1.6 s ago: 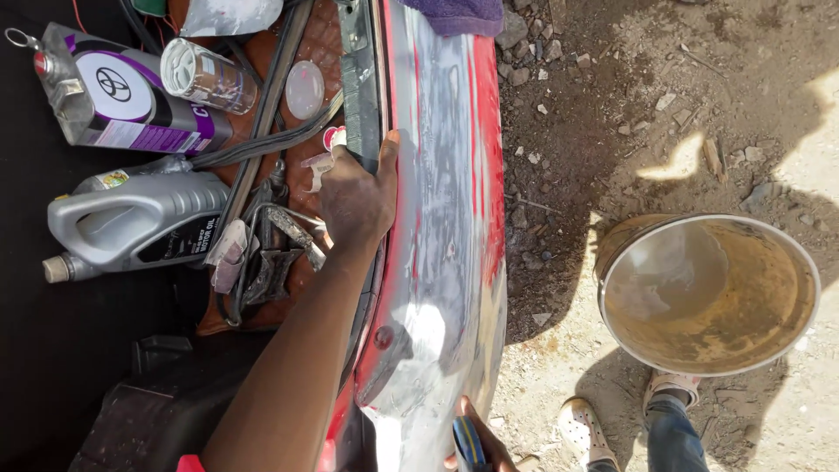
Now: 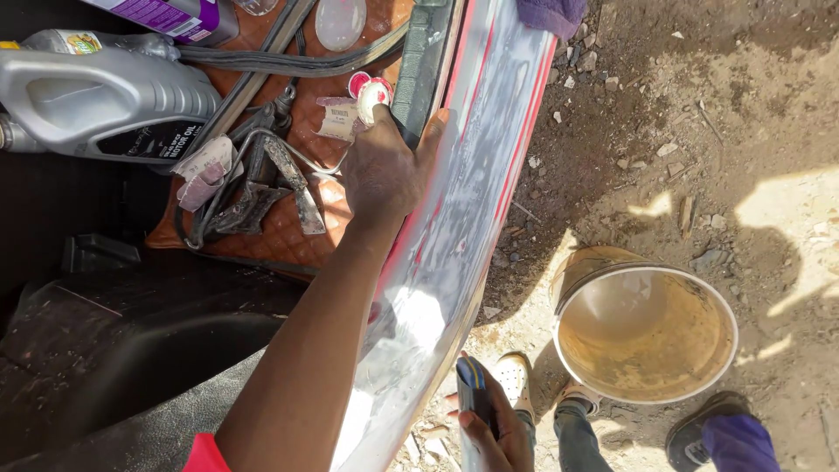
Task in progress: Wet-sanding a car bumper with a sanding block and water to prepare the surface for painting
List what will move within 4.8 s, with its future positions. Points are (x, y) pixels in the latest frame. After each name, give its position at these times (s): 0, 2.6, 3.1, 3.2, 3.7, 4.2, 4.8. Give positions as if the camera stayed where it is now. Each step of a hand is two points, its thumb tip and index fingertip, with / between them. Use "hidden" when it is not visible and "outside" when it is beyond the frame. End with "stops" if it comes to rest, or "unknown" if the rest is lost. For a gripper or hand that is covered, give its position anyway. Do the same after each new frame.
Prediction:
blue sanding block with dark sandpaper: (473, 401) hidden hidden hidden outside outside outside
right hand: (460, 416)/(459, 367) (404, 121)/(385, 105) unknown

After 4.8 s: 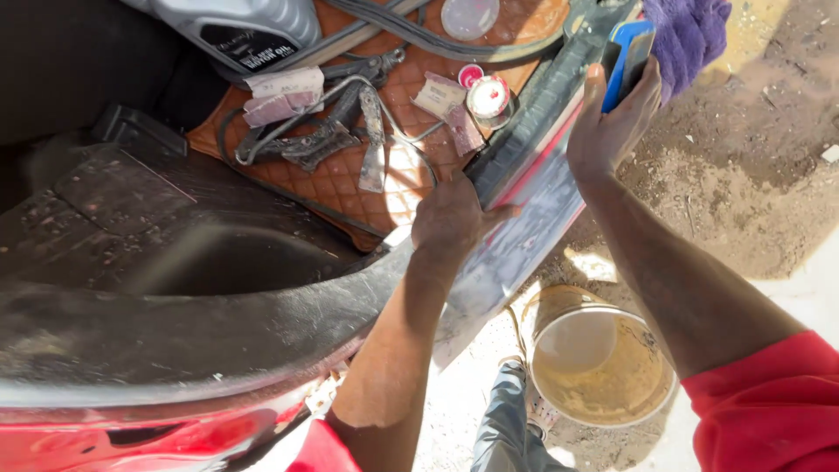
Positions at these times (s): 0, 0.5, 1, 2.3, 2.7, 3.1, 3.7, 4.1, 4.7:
blue sanding block with dark sandpaper: (627, 63) (505, 471) (477, 359) (488, 387) (513, 358) (540, 327) (587, 273) (580, 268) (577, 281)
left hand: (523, 211)/(464, 197) (532, 210)/(476, 143) (543, 200)/(502, 129) (546, 203)/(485, 168) (549, 203)/(490, 163) (536, 198)/(484, 156) (532, 194)/(478, 155) stops
right hand: (603, 71)/(644, 61) (516, 452)/(508, 441) (470, 371)/(490, 354) (499, 390)/(495, 362) unknown

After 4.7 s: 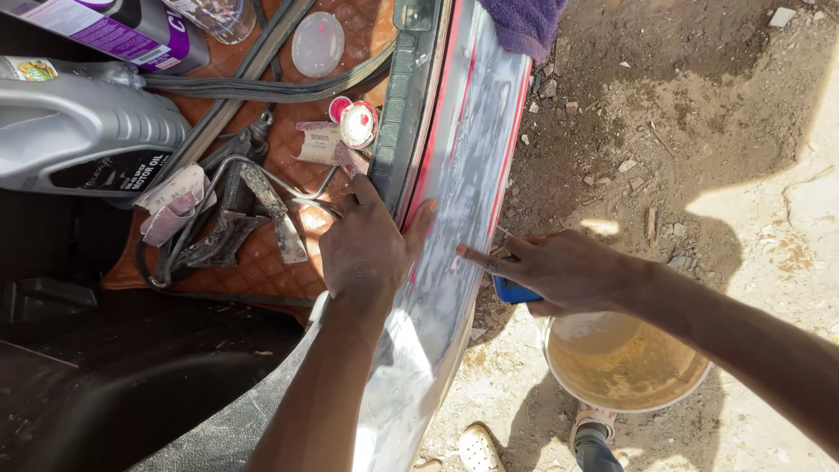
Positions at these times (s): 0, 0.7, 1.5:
blue sanding block with dark sandpaper: (519, 282) (521, 262) (496, 442)
right hand: (525, 293)/(465, 240) (525, 283)/(469, 228) (492, 459)/(495, 396)

